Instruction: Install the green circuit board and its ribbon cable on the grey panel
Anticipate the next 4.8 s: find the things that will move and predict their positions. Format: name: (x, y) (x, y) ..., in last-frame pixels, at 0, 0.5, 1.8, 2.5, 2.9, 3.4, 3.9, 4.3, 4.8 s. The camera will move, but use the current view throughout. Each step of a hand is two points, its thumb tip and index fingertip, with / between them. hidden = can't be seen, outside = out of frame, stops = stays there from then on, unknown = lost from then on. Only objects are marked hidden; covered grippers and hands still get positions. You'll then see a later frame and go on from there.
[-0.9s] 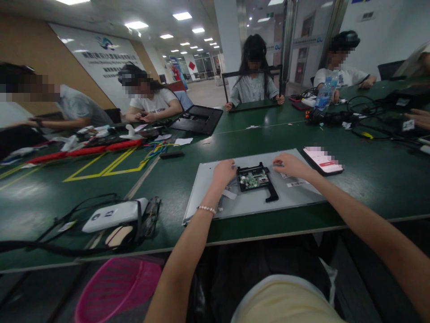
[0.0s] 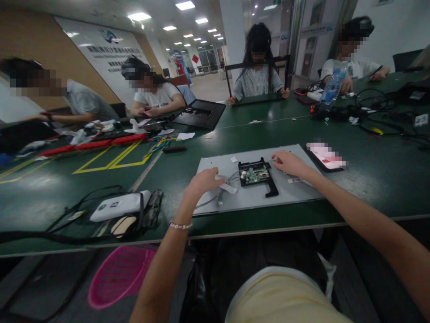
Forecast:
long white tape strip: (228, 188) (213, 179) (211, 175) stops
left hand: (221, 179)/(218, 176) (208, 170)/(211, 170) (241, 162)/(241, 165) (244, 162)/(240, 166) (243, 163)/(241, 167) (242, 163)/(241, 166) (246, 161)/(245, 161) (247, 161)/(248, 161) (248, 162)/(248, 162)

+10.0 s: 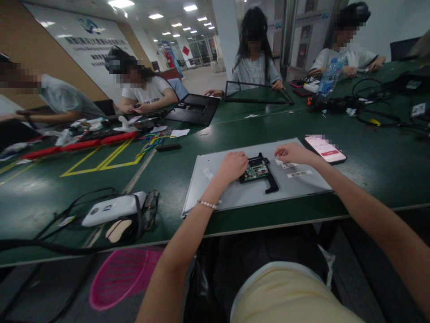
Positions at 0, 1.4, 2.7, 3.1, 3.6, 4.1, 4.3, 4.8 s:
long white tape strip: (208, 173) (208, 173) (208, 173) (208, 173) (210, 173) (226, 182) (226, 183) (228, 185)
left hand: (248, 161)/(246, 163) (267, 176)/(273, 171) (262, 169)/(266, 158) (211, 153)/(206, 151) (204, 167)/(206, 169) (217, 175)/(218, 176) (218, 176)/(220, 177) (227, 186)/(225, 184)
right hand: (279, 158)/(276, 158) (272, 168)/(270, 168) (267, 158)/(266, 159) (264, 156)/(262, 160) (264, 156)/(261, 159) (245, 185)/(236, 176) (242, 198)/(230, 185) (241, 210)/(231, 198)

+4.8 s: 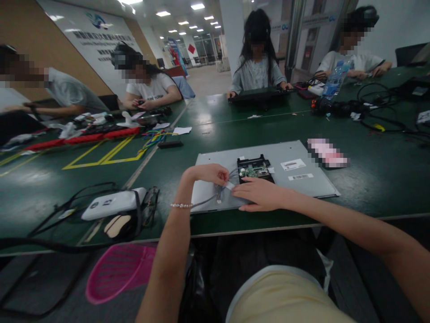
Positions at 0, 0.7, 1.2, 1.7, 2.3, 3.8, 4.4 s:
right hand: (241, 211)/(231, 198) (240, 210)/(232, 201) (240, 210)/(232, 203) (241, 212)/(232, 205) (240, 211)/(231, 205) (242, 154)/(242, 156) (262, 153)/(259, 153)

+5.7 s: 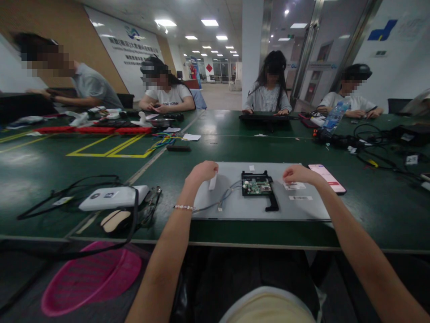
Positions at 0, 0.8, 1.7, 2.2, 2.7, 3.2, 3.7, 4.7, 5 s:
left hand: (213, 172)/(216, 174) (254, 191)/(253, 167) (254, 193)/(254, 169) (254, 194)/(253, 168) stops
right hand: (287, 181)/(284, 182) (271, 168)/(269, 165) (252, 170)/(252, 169) (256, 166)/(254, 166) (271, 169)/(271, 171) (269, 170)/(269, 172) (270, 169)/(269, 170) (261, 174)/(259, 176) (261, 175)/(259, 176)

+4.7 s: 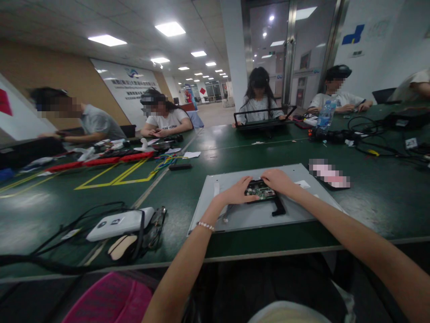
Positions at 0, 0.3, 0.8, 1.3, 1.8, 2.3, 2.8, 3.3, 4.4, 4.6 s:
long white tape strip: (216, 188) (216, 188) (216, 188) (216, 188) (216, 188) (216, 188) (216, 188) (216, 188) (227, 196) (228, 200)
left hand: (258, 199)/(254, 177) (258, 198)/(253, 176) (260, 200)/(257, 175) (279, 211)/(268, 191) (279, 212)/(269, 193) (278, 214)/(270, 195) (278, 216)/(270, 196) (229, 175)/(228, 169) (230, 195)/(228, 193) (225, 195)/(227, 195)
right hand: (264, 178)/(262, 180) (264, 178)/(262, 180) (266, 176)/(262, 174) (290, 186)/(288, 181) (287, 185)/(285, 187) (282, 194)/(278, 194) (282, 193)/(278, 193) (283, 194)/(278, 195) (241, 219)/(231, 207) (240, 222)/(231, 211)

